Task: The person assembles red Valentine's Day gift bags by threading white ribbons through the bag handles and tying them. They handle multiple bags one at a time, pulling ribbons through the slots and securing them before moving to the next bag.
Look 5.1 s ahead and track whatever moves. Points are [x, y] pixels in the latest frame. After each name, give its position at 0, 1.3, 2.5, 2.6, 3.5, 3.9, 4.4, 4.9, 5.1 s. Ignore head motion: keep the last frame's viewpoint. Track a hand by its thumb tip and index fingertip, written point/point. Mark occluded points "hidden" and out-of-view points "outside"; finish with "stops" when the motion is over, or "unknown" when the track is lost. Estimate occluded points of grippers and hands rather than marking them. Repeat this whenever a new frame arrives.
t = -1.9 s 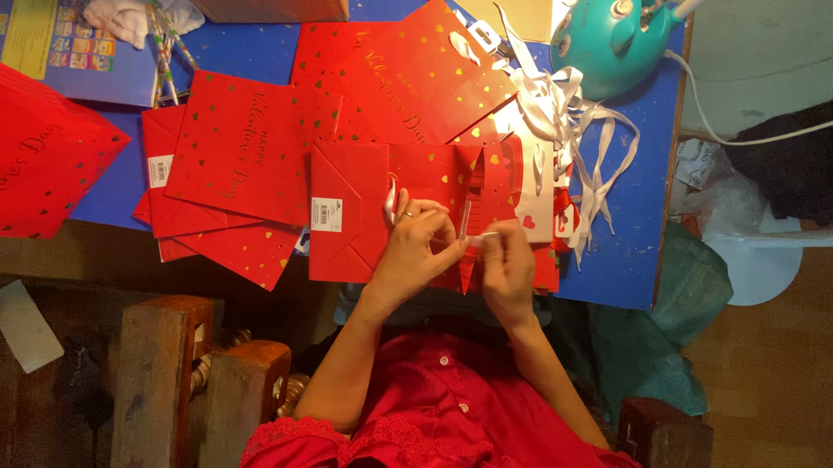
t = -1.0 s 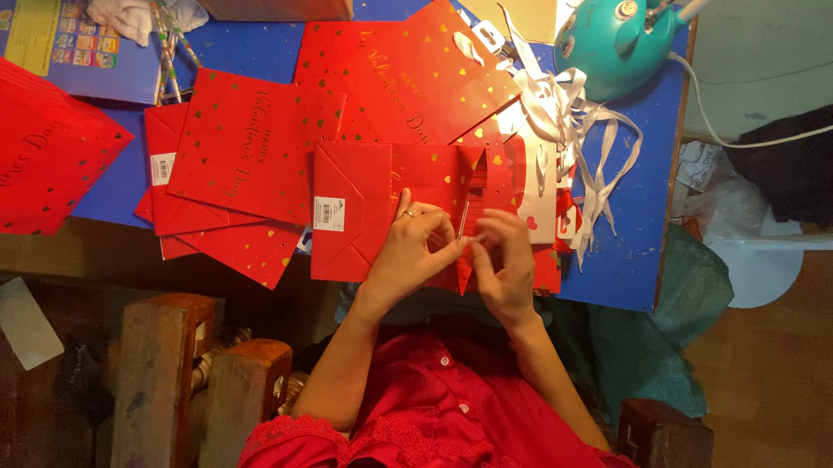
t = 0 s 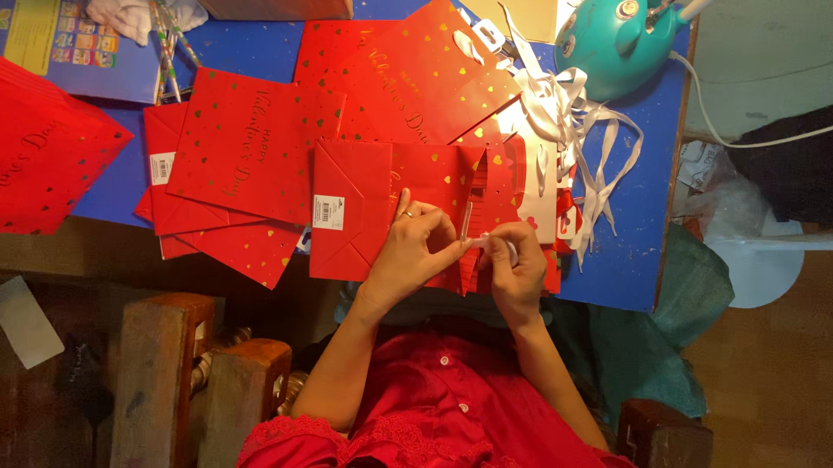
white ribbon handle: [492, 244] [486, 264] [484, 266] [483, 266] [479, 267] [499, 252] [591, 118] [590, 135] hidden
left hand: [468, 246]/[447, 244] [444, 259]/[443, 254] [454, 255]/[445, 245] [457, 253]/[444, 245] [468, 262]/[445, 247] [455, 253]/[445, 234] [451, 250]/[443, 233] [437, 244]/[431, 226] [426, 242]/[417, 214]
right hand: [491, 237]/[493, 234] [467, 257]/[464, 245] [467, 258]/[466, 244] [467, 259]/[466, 243] [465, 260]/[463, 246] [493, 248]/[482, 228] [579, 131]/[605, 102] [536, 205]/[543, 181] [486, 250]/[529, 190]

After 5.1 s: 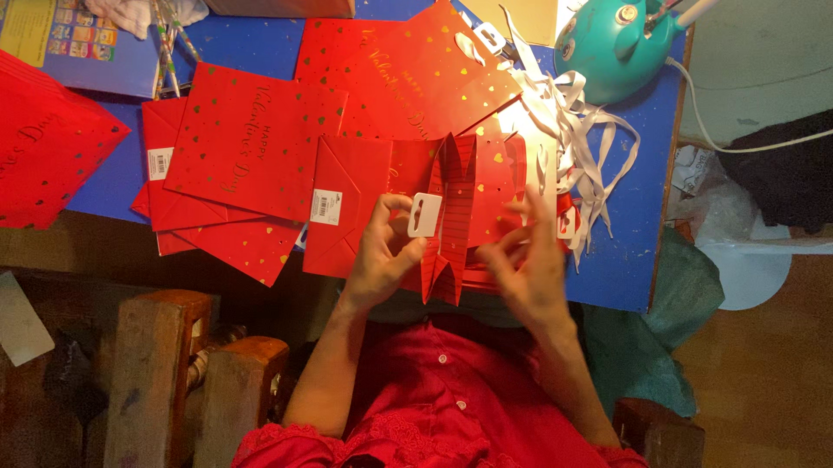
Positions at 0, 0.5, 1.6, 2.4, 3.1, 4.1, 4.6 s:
red Valentine gift bag with barcode: [384, 212] [381, 207] [267, 145] [242, 148] [241, 186] [378, 155] [379, 169]
stack of red gift bags: [234, 168] [234, 168] [234, 168] [234, 168] [223, 200] [356, 135] [339, 147]
left hand: [424, 241]/[416, 213] [455, 249]/[454, 223] [356, 207]/[344, 187] [356, 218]/[330, 186] [344, 224]/[308, 185] [462, 128]/[481, 62] [442, 130]/[455, 106]
right hand: [483, 249]/[527, 190] [457, 254]/[463, 216] [371, 187]/[361, 152] [271, 75]/[265, 61] [268, 131]/[269, 109] [495, 136]/[501, 102] [488, 141]/[508, 113]

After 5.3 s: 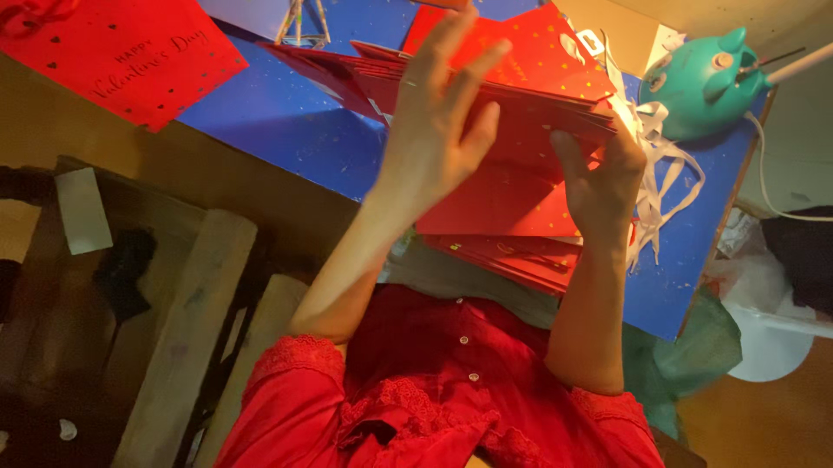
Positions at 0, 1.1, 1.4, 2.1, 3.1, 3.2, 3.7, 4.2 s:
red Valentine gift bag with barcode: [488, 130] [380, 91] [326, 91] [316, 140] stops
stack of red gift bags: [456, 97] [370, 69] [316, 72] [315, 143] stops
red Valentine gift bag: [534, 55] [534, 55] [534, 55] [514, 73] [528, 150] [529, 151] [467, 191] [462, 195]
white ribbon handle: [571, 60] [571, 60] [571, 60] [571, 60] [571, 60] [571, 60] [571, 60] [531, 203]
left hand: [490, 109]/[498, 46] [441, 60]/[431, 15] [436, 80]/[439, 51] [447, 148]/[440, 120] [485, 210]/[510, 191] [481, 215]/[508, 193] [499, 217]/[499, 208] [527, 203]/[512, 200]
right hand: [556, 138]/[571, 112] [442, 93]/[454, 59] [433, 96]/[432, 65] [454, 124]/[453, 89] [627, 209]/[619, 176] [601, 209]/[625, 178] [556, 248]/[569, 227] [546, 227]/[561, 208]

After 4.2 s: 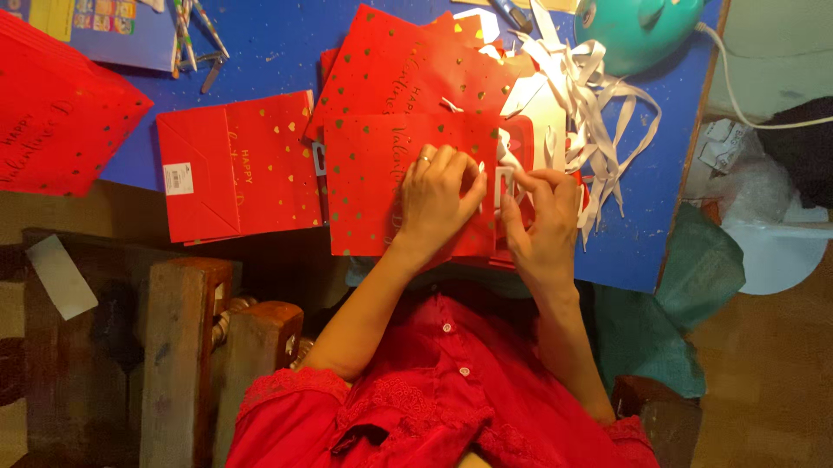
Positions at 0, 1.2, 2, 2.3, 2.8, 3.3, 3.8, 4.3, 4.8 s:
white ribbon handle: [480, 179] [430, 169] [460, 201] [458, 195] [443, 183] [451, 185] [451, 188] [452, 182] [453, 179]
left hand: [484, 175]/[468, 176] [473, 185]/[466, 184] [467, 200]/[469, 191] [468, 190]/[468, 191] [436, 164]/[440, 164] [472, 182]/[468, 178] [460, 173]/[458, 175] [476, 178]/[468, 170] [476, 182]/[470, 158]
right hand: [505, 198]/[516, 174] [485, 180]/[490, 171] [481, 198]/[483, 206] [485, 197]/[484, 203] [496, 190]/[486, 186] [488, 183]/[482, 182] [488, 183]/[477, 186] [486, 188]/[478, 185] [489, 188]/[483, 177]

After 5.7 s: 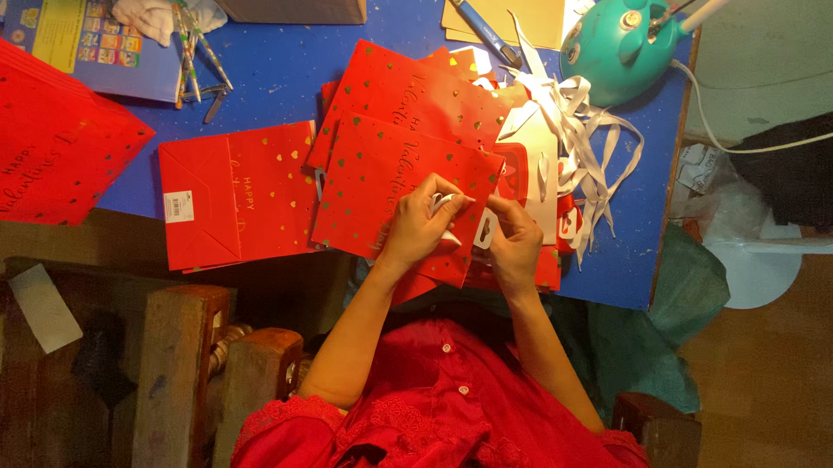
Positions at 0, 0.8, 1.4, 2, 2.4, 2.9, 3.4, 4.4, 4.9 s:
red Valentine gift bag: [406, 198] [410, 194] [411, 192] [415, 190] [421, 178] [413, 182] [415, 183] [406, 185] [403, 185]
white ribbon handle: [444, 205] [446, 211] [453, 208] [432, 221] [373, 225] [376, 227] [374, 235] [358, 227] [463, 223]
left hand: [464, 197]/[459, 197] [466, 200]/[464, 202] [476, 203]/[477, 187] [436, 170]/[433, 159] [496, 264]/[477, 235] [474, 235]/[459, 226] [465, 232]/[452, 229] [464, 224]/[451, 217] [464, 225]/[452, 219]
right hand: [484, 213]/[483, 196] [490, 210]/[491, 201] [490, 203]/[487, 197] [495, 200]/[493, 184] [506, 203]/[505, 189] [471, 252]/[481, 226] [482, 234]/[482, 233] [464, 230]/[470, 223] [472, 231]/[473, 223]

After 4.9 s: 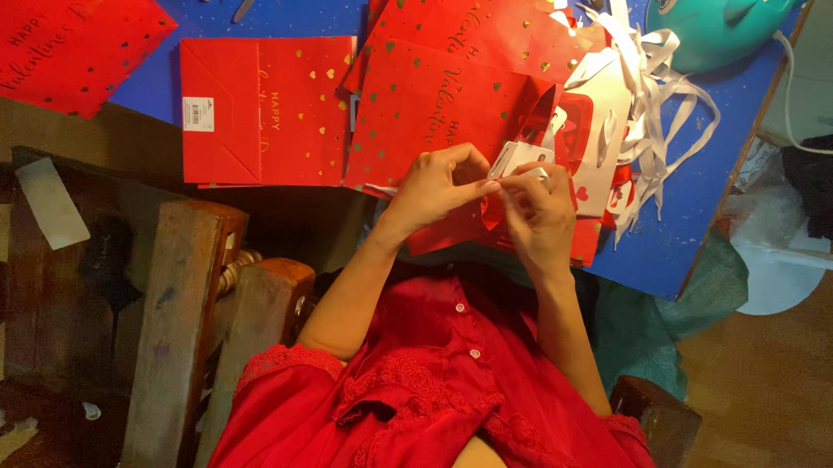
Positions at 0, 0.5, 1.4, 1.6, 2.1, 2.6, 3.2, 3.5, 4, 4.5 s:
white ribbon handle: [495, 182] [497, 183] [501, 183] [495, 185] [492, 186] [503, 193] [517, 207] [512, 206] [506, 203] hidden
left hand: [496, 184]/[484, 175] [493, 182]/[481, 178] [492, 184]/[480, 180] [492, 183]/[481, 179] [492, 186]/[484, 181] [484, 186]/[489, 181] [486, 189]/[489, 182] [487, 190]/[487, 180] [484, 189]/[477, 183] [494, 203]/[478, 183]
right hand: [502, 191]/[505, 183] [502, 191]/[504, 182] [500, 193]/[517, 171] [499, 186]/[503, 179] [491, 193]/[499, 184] [495, 203]/[507, 187] [501, 195]/[505, 190] [498, 200]/[505, 188] [490, 203]/[501, 187] [487, 201]/[498, 186]

